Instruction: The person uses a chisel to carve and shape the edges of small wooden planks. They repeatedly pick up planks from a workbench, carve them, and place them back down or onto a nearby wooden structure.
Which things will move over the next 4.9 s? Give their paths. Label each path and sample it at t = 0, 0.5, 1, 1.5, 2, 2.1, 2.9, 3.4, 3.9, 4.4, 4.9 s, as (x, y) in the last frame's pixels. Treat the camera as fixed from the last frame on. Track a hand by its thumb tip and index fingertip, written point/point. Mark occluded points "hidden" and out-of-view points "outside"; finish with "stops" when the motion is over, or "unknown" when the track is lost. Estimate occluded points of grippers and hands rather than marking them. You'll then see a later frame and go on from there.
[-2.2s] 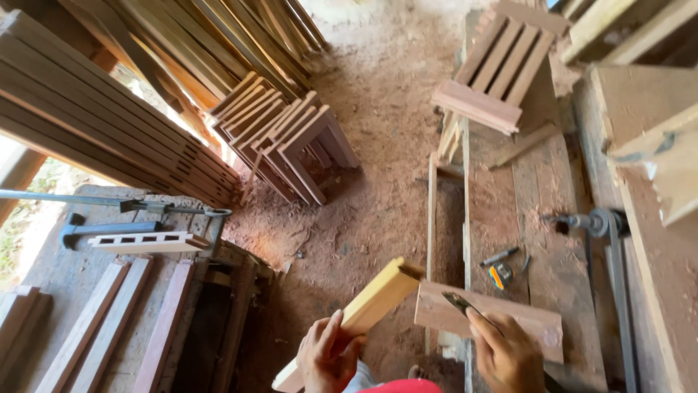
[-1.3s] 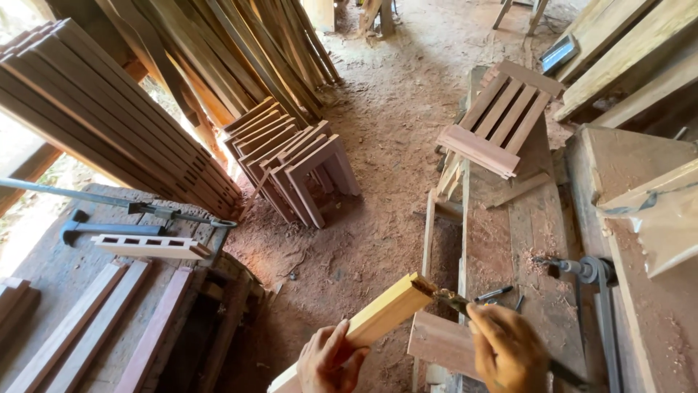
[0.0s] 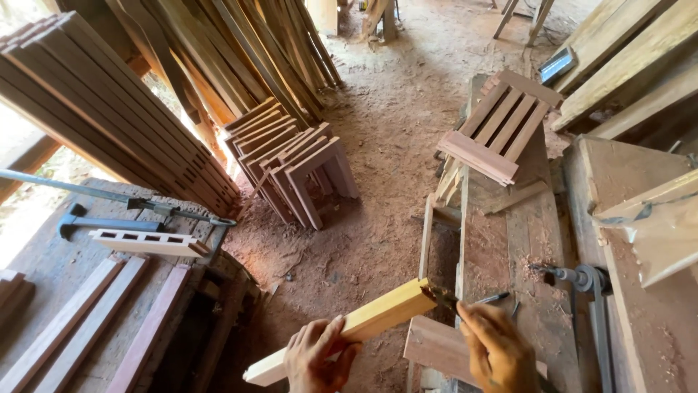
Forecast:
pale yellow wooden plank: (340, 331) (337, 326) (339, 329) (341, 327) (349, 318) (355, 321) (360, 329) (362, 338) (363, 331) (338, 328) (338, 331)
long dark flat chisel blade: (491, 333) (444, 352) (450, 316) (449, 311) (452, 318) (453, 322) (438, 325) (480, 341) (486, 355) outside outside
left hand: (357, 345)/(342, 317) (355, 329)/(336, 311) (357, 336)/(337, 316) (355, 339)/(335, 313) (351, 344)/(349, 329) (343, 343)/(357, 329) (344, 346)/(359, 324) (348, 354)/(367, 331) (352, 349)/(359, 321) (331, 339)/(339, 320) (329, 348)/(331, 327)
right hand: (469, 329)/(462, 306) (429, 363)/(421, 352) (445, 333)/(440, 311) (449, 327)/(442, 305) (454, 334)/(451, 312) (446, 329)/(443, 304) (432, 333)/(423, 307) (467, 337)/(458, 313) (464, 350)/(456, 324) (547, 359)/(538, 339) outside/(516, 388)

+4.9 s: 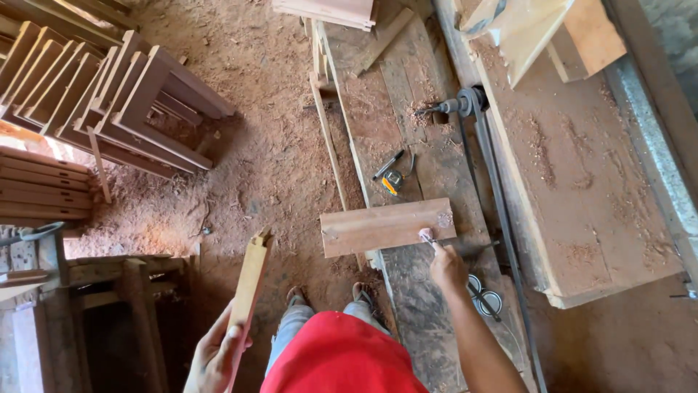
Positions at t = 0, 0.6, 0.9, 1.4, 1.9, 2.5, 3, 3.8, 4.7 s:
pale yellow wooden plank: (244, 306) (248, 310) (260, 307) (272, 335) (255, 347) (256, 345) (66, 289) (262, 249) (265, 250)
long dark flat chisel blade: (445, 260) (432, 251) (409, 267) (396, 270) (411, 282) (408, 283) (393, 254) (371, 302) (346, 301)
left hand: (239, 330)/(238, 303) (259, 337)/(252, 314) (265, 330)/(265, 306) (262, 349)/(279, 334) (272, 341)/(263, 316) (274, 338)/(264, 313) (94, 293)/(68, 258) (250, 249)/(273, 236) (254, 248)/(277, 239)
right hand: (439, 257)/(435, 246) (426, 256)/(422, 241) (402, 252)/(391, 244) (365, 275)/(344, 263) (368, 274)/(348, 263) (364, 274)/(344, 269) (398, 262)/(389, 251) (353, 310)/(341, 292) (341, 310)/(324, 297)

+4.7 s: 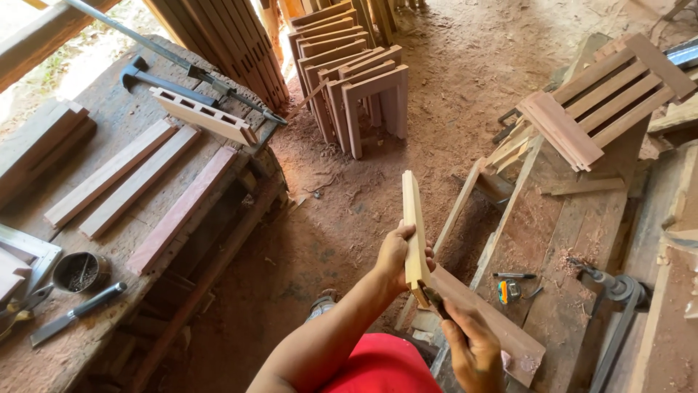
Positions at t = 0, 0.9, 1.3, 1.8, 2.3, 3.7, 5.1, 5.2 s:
pale yellow wooden plank: (414, 235) (399, 231) (409, 239) (406, 231) (398, 233) (405, 213) (436, 226) (433, 225)
long dark flat chisel blade: (456, 324) (460, 328) (460, 328) (501, 336) (489, 356) (495, 374) (489, 363) (473, 375)
left hand: (412, 227)/(427, 235) (396, 225)/(410, 228) (405, 231)/(422, 241) (406, 230)/(419, 232) (395, 226)/(411, 234) (390, 218)/(405, 217) (422, 227)/(440, 232) (420, 230)/(436, 234)
right hand: (445, 327)/(441, 306) (449, 330)/(453, 309) (444, 327)/(446, 305) (470, 319)/(472, 304) (464, 333)/(467, 317) (495, 374)/(499, 364) (485, 366)/(488, 353) (479, 351)/(478, 342)

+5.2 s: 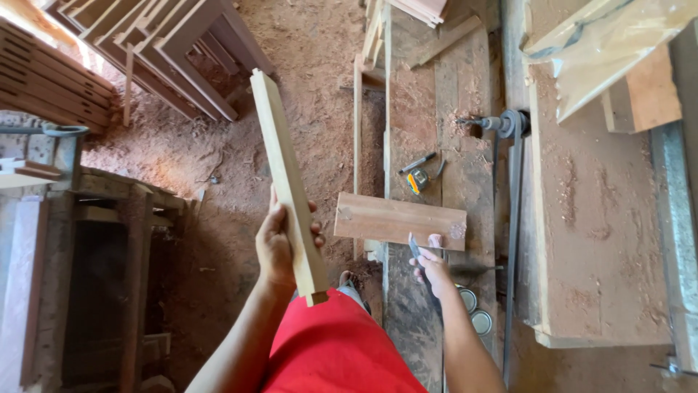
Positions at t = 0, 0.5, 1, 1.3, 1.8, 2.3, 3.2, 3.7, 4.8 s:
pale yellow wooden plank: (288, 188) (291, 209) (270, 206) (276, 209) (280, 209) (285, 209) (280, 211) (256, 211) (234, 210)
long dark flat chisel blade: (425, 278) (390, 276) (371, 270) (372, 273) (388, 258) (375, 270) (379, 253) (377, 272) (345, 283)
left hand: (276, 202)/(299, 194) (286, 206)/(308, 211) (272, 212)/(271, 196) (262, 208)/(288, 198) (269, 209)/(288, 199) (273, 211)/(292, 202) (274, 212)/(266, 202) (252, 216)/(256, 204) (249, 218)/(224, 194)
right hand: (421, 256)/(419, 248) (394, 266)/(382, 252) (366, 278)/(354, 261) (352, 276)/(347, 257) (357, 256)/(352, 241) (348, 267)/(332, 254) (347, 251)/(335, 244) (353, 269)/(343, 253) (333, 290)/(320, 272)

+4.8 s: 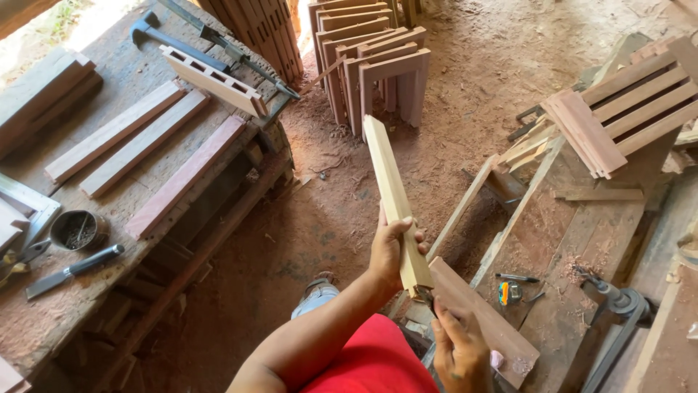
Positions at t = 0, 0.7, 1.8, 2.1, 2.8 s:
pale yellow wooden plank: (396, 210) (391, 192) (354, 156) (356, 155) (383, 189)
long dark flat chisel blade: (449, 327) (450, 318) (463, 340) (457, 345) (456, 349)
left hand: (411, 224)/(389, 193) (404, 225)/(414, 204) (405, 236)/(365, 177) (410, 235)/(362, 180) (408, 242)/(379, 185)
right hand: (433, 325)/(434, 303) (449, 326)/(469, 299) (449, 334)/(444, 309) (439, 343)/(438, 320) (447, 343)/(443, 325)

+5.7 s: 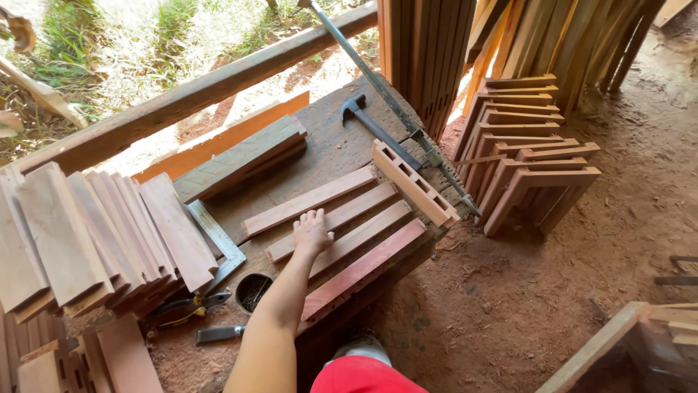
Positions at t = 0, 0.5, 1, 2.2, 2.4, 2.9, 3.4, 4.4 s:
light brown wooden plank: (333, 219) (331, 211) (560, 363) outside outside outside outside outside
left hand: (331, 235)/(320, 213) (312, 244)/(300, 226) (473, 352)/(487, 308) outside outside outside outside outside

